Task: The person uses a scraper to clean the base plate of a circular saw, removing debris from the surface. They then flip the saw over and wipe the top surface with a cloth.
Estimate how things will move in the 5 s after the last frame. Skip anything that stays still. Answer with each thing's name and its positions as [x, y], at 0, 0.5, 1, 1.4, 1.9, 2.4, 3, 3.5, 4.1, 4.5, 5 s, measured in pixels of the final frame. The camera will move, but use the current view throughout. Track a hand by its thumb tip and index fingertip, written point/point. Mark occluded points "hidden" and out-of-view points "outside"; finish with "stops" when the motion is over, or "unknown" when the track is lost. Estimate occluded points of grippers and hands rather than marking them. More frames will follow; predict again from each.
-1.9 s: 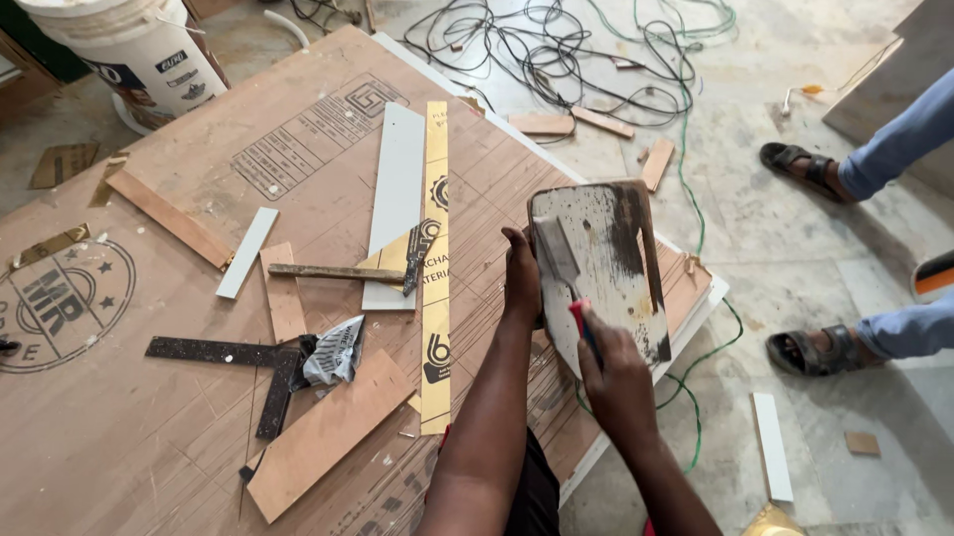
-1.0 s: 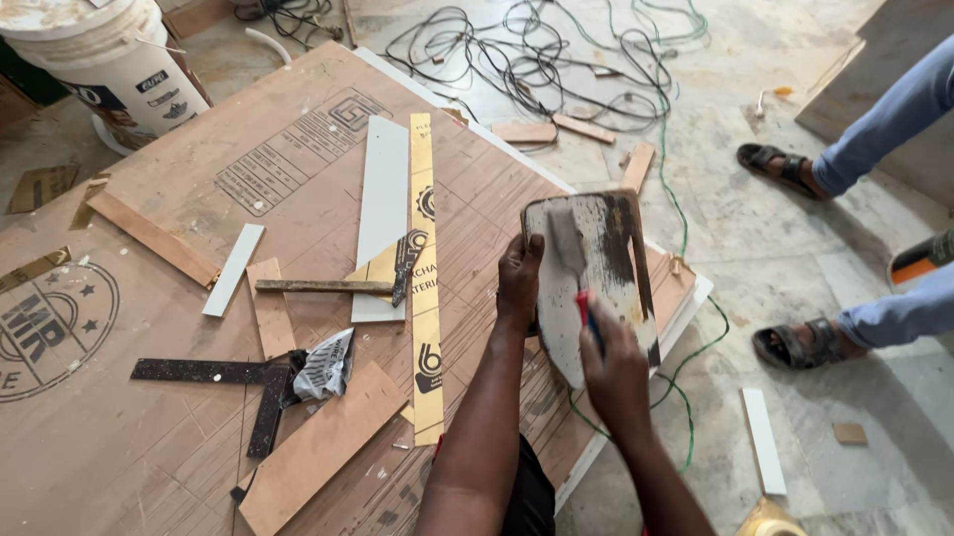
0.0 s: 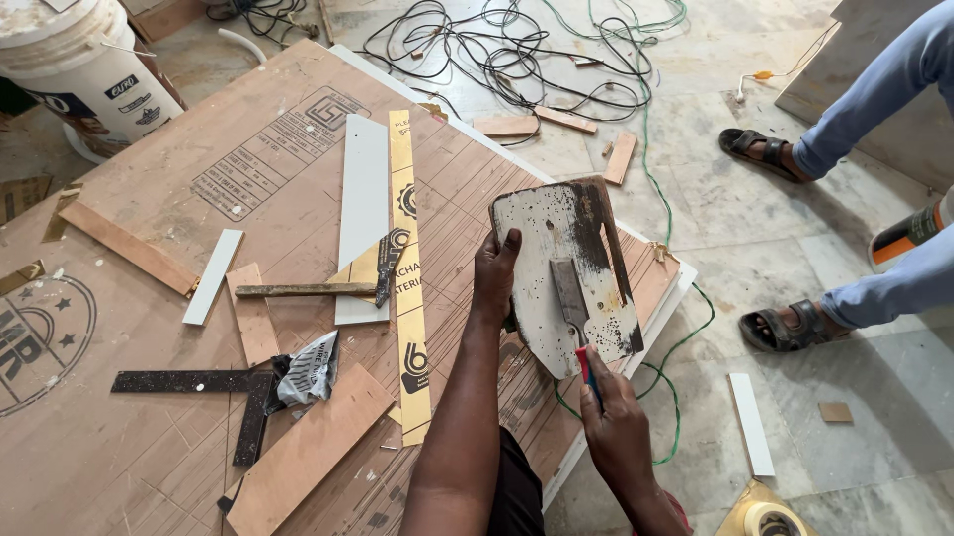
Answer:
chisel scraper with red and blue handle: [580, 341] [576, 325] [577, 339] [576, 298] [579, 313] [575, 320] [561, 278] [563, 305] [571, 257] [582, 387] [569, 352]
left hand: [514, 232]/[522, 229] [506, 223]/[516, 228] [500, 230]/[512, 235] [497, 226]/[509, 227] [504, 228]/[513, 240] [490, 228]/[503, 225] [501, 231]/[517, 240] [498, 236]/[517, 235] [508, 232]/[525, 240] [502, 221]/[514, 214] [490, 221]/[512, 212]
right hand: [584, 389]/[593, 344] [579, 373]/[587, 331] [579, 382]/[585, 339] [585, 345]/[589, 305] [583, 360]/[590, 317] [580, 367]/[583, 324] [565, 323]/[572, 285] [565, 348]/[572, 306] [575, 298]/[586, 260] [591, 436]/[596, 389] [580, 408]/[584, 363]

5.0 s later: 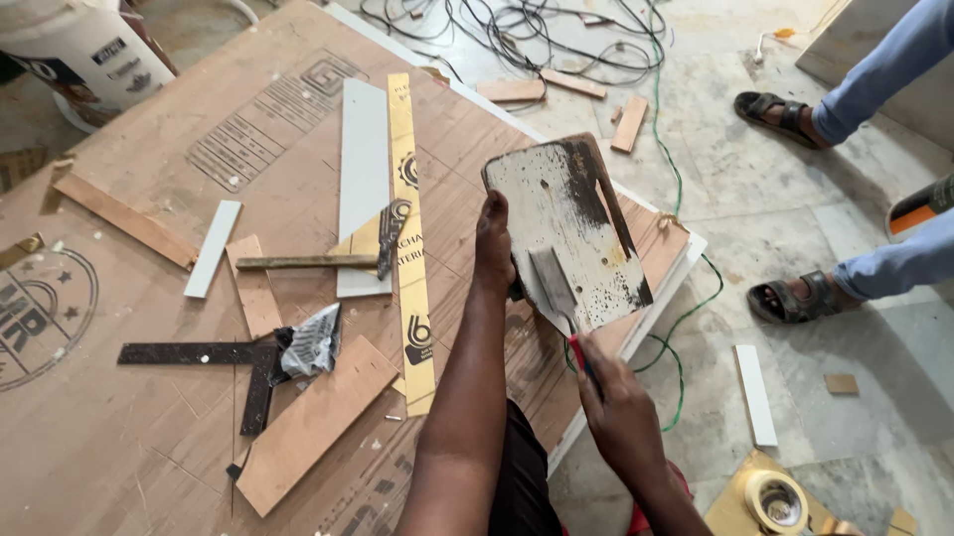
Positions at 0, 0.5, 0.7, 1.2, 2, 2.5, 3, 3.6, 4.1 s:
chisel scraper with red and blue handle: [572, 328] [572, 322] [590, 340] [592, 296] [578, 260] [584, 277] [581, 323] [585, 263] [589, 264]
left hand: [494, 191]/[516, 183] [491, 193]/[514, 184] [485, 191]/[503, 179] [482, 185]/[497, 182] [488, 199]/[494, 192] [483, 200]/[493, 196] [476, 197]/[492, 194] [503, 192]/[516, 189] [504, 187]/[517, 185]
right hand: [583, 384]/[588, 338] [578, 366]/[586, 326] [592, 382]/[597, 339] [598, 349]/[605, 311] [584, 298]/[588, 262] [590, 316]/[596, 280] [589, 362]/[592, 319] [597, 308]/[601, 271] [595, 310]/[599, 270]

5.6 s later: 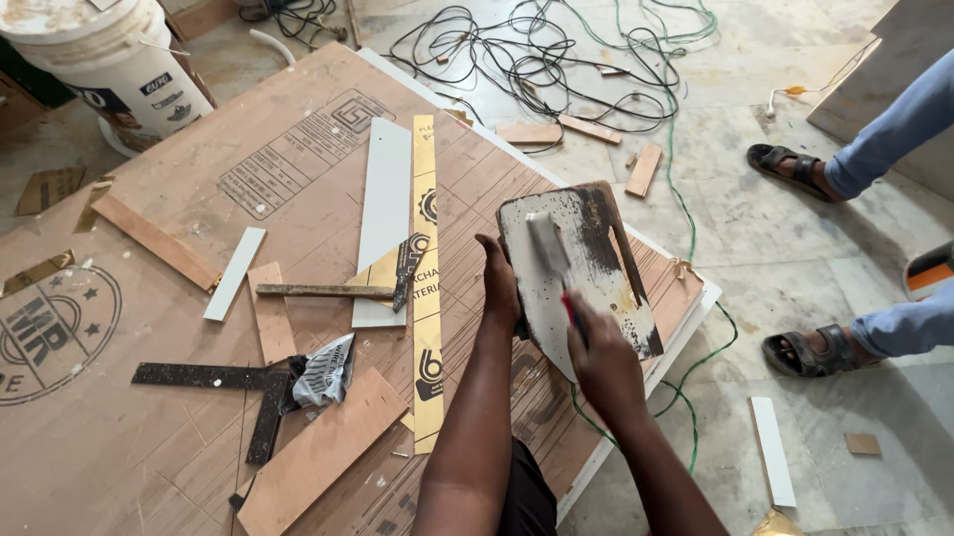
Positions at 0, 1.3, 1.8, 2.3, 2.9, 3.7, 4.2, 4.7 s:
circular saw with worn white base plate: [578, 277] [566, 275] [536, 269] [525, 263] [549, 300] [557, 314] [545, 258] [573, 258]
chisel scraper with red and blue handle: [565, 286] [592, 317] [617, 276] [594, 273] [645, 269] [648, 283] [633, 292] [642, 308]
left hand: [477, 238]/[518, 222] [501, 235]/[515, 228] [477, 237]/[482, 229] [485, 251]/[485, 239] [487, 309]/[485, 293] [550, 344]/[544, 321] [569, 287]/[537, 268] [594, 301]/[570, 278]
right hand: [570, 329]/[575, 290] [594, 361]/[604, 323] [611, 314]/[636, 296] [587, 314]/[610, 295] [640, 310]/[661, 290] [651, 328]/[668, 296] [644, 336]/[651, 297] [658, 349]/[661, 312]

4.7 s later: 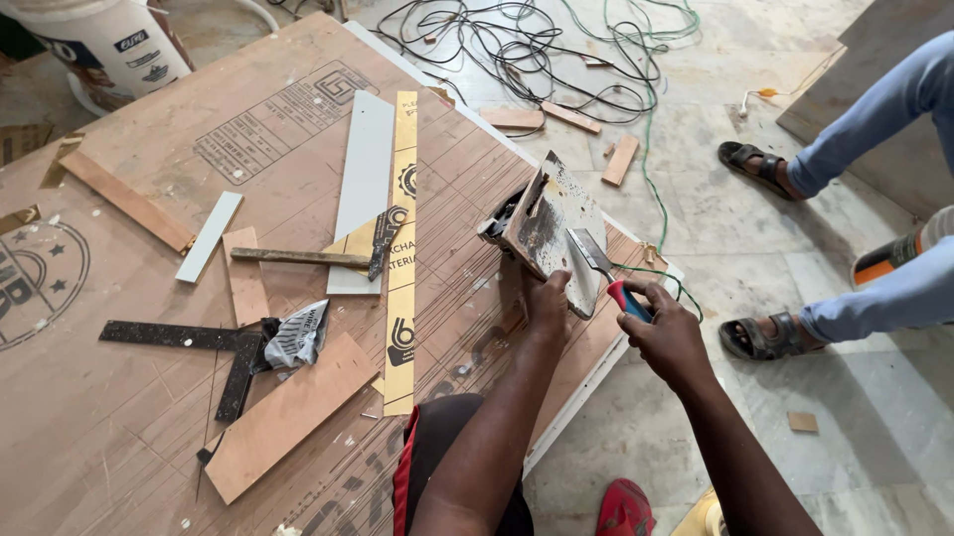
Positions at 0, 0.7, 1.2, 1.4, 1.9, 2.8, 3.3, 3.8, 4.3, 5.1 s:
circular saw with worn white base plate: [549, 231] [533, 231] [533, 230] [535, 228] [533, 241] [535, 247] [532, 245] [528, 241] [536, 234] [533, 244]
chisel scraper with red and blue handle: [610, 278] [596, 280] [586, 259] [589, 257] [578, 244] [572, 225] [572, 230] [566, 213] [572, 202] [565, 231]
left hand: [566, 273]/[545, 251] [548, 280]/[539, 262] [549, 280]/[546, 265] [548, 278]/[547, 267] [551, 298]/[545, 276] [553, 303]/[548, 283] [549, 305]/[540, 282] [539, 299]/[538, 289] [546, 294]/[543, 291] [544, 301]/[539, 284]
right hand: [621, 317]/[627, 284] [607, 318]/[615, 293] [594, 288]/[600, 267] [595, 291]/[600, 269] [581, 267]/[586, 247] [577, 257]/[577, 240] [576, 248]/[577, 231] [568, 239]/[570, 224] [570, 242]/[577, 235] [564, 253]/[570, 241]

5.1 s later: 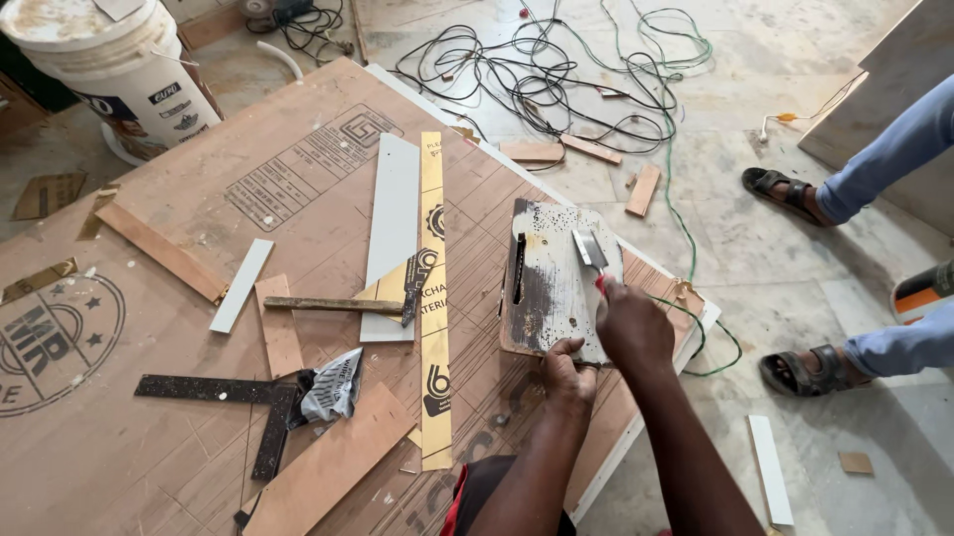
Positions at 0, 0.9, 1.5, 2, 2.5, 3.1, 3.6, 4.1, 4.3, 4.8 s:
chisel scraper with red and blue handle: [601, 272] [600, 263] [597, 257] [594, 274] [592, 263] [602, 246] [585, 314] [588, 345] [587, 307] [575, 301]
right hand: [601, 296]/[606, 282] [603, 297]/[605, 280] [600, 288]/[599, 273] [595, 292]/[597, 277] [593, 290]/[597, 272] [602, 272]/[605, 257] [592, 347]/[595, 327] [591, 381]/[595, 357] [593, 340]/[598, 314] [577, 336]/[582, 309]

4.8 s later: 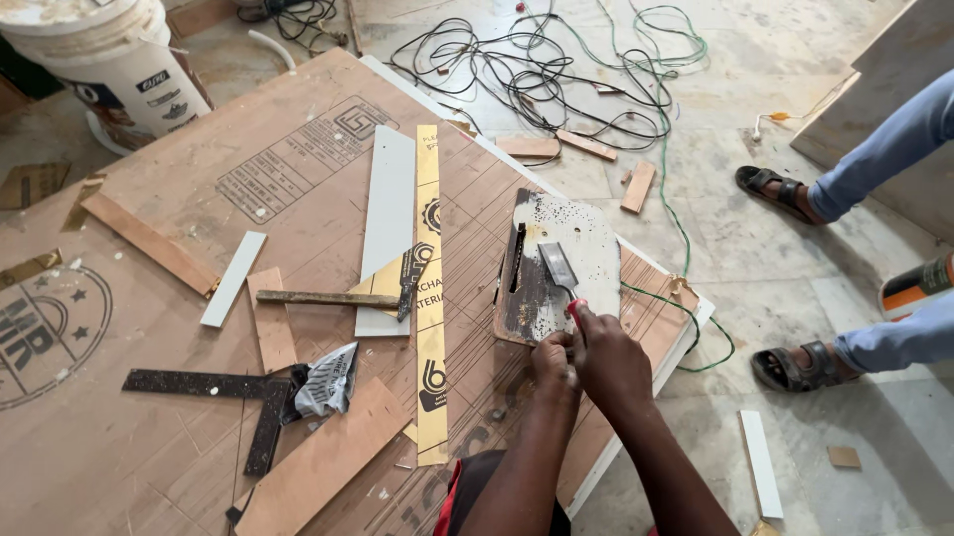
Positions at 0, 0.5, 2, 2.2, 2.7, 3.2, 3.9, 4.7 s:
circular saw with worn white base plate: [559, 270] [564, 271] [555, 269] [548, 269] [575, 274] [547, 256] stops
chisel scraper with red and blue handle: [572, 296] [584, 245] [583, 325] [575, 322] [612, 348] [623, 377] [607, 376] [584, 357]
left hand: [570, 335]/[572, 333] [576, 333]/[567, 331] [560, 316]/[556, 312] [553, 316]/[551, 310] [525, 286]/[538, 278] [473, 268]/[505, 251] [450, 283]/[506, 266] [450, 289]/[502, 265]
right hand: [575, 331]/[580, 304] [585, 271]/[593, 252] [595, 365]/[601, 334] [586, 360]/[592, 331] [621, 386]/[629, 357] [653, 425]/[649, 387] [638, 426]/[629, 390] [599, 391]/[602, 366]

